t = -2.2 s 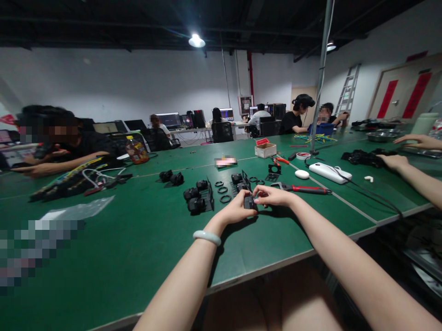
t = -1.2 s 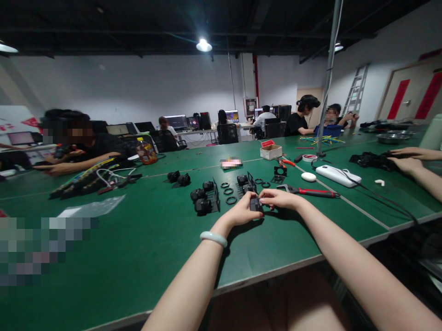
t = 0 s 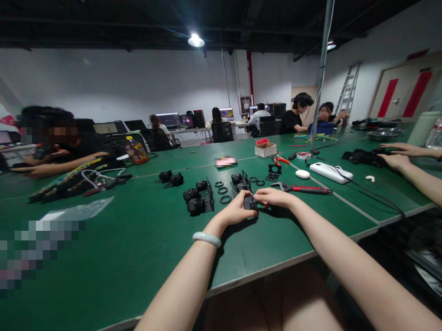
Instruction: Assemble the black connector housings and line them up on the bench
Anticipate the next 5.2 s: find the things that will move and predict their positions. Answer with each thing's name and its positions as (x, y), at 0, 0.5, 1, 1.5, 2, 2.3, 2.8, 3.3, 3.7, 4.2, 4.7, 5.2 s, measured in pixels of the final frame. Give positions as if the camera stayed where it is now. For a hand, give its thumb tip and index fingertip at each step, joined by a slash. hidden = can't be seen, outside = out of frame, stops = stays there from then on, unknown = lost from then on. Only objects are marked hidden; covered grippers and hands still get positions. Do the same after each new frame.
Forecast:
right hand: (256, 198)/(259, 203) (256, 196)/(257, 200) (261, 210)/(254, 196) (259, 209)/(255, 197) (259, 207)/(255, 198) (259, 205)/(254, 198) (258, 202)/(254, 199) (257, 201)/(255, 201) (259, 206)/(255, 195) (260, 210)/(255, 197) (259, 209)/(255, 198) (259, 207)/(254, 198)

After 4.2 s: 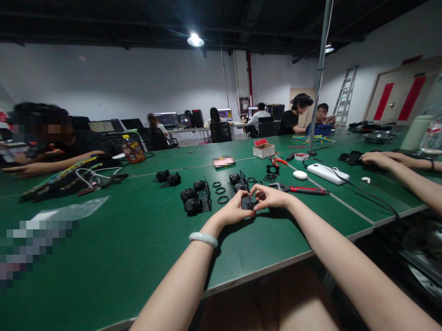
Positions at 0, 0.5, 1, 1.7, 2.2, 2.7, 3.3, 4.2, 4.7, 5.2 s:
right hand: (257, 211)/(252, 197) (257, 209)/(252, 198) (256, 207)/(252, 199) (256, 205)/(251, 198) (256, 206)/(251, 198) (255, 205)/(251, 199) (254, 202)/(251, 201) (254, 198)/(257, 205) (253, 197)/(259, 205) (254, 192)/(254, 199)

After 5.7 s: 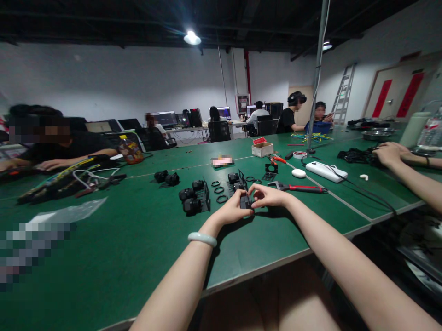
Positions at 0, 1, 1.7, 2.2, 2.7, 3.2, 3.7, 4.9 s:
right hand: (255, 208)/(251, 197) (253, 201)/(249, 201) (252, 198)/(255, 204) (254, 205)/(250, 194) (257, 210)/(250, 196) (255, 208)/(249, 196) (255, 206)/(249, 197) (252, 200)/(251, 203)

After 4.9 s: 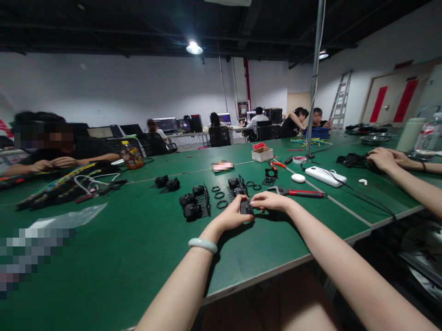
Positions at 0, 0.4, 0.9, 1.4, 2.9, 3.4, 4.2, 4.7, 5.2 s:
right hand: (253, 205)/(252, 208) (253, 206)/(252, 208) (253, 207)/(252, 205) (257, 217)/(251, 199) (255, 211)/(250, 202) (255, 210)/(250, 202) (257, 215)/(250, 200) stops

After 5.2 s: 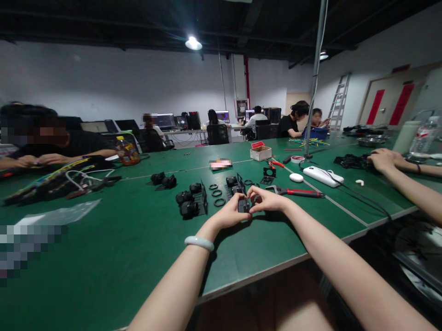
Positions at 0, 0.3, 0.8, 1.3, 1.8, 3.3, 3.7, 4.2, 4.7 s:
right hand: (254, 214)/(249, 199) (253, 213)/(249, 199) (254, 212)/(250, 200) (253, 211)/(249, 200) (252, 208)/(249, 201) (251, 204)/(251, 205) (251, 203)/(252, 205) (250, 200)/(252, 206) (250, 198)/(252, 207)

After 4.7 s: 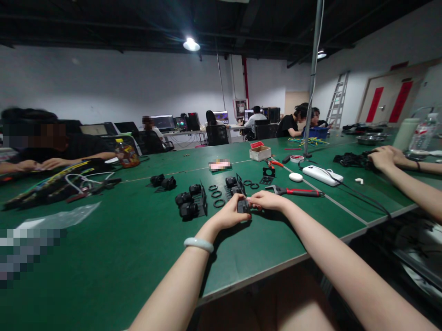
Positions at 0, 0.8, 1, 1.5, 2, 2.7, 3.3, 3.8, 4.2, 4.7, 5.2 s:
right hand: (249, 199)/(252, 208) (252, 211)/(248, 200) (251, 209)/(248, 200) (250, 205)/(247, 202) (253, 213)/(248, 200) (251, 208)/(247, 201) (250, 204)/(249, 205) (251, 205)/(248, 199) (252, 212)/(247, 199) (251, 208)/(247, 201) (250, 204)/(248, 205)

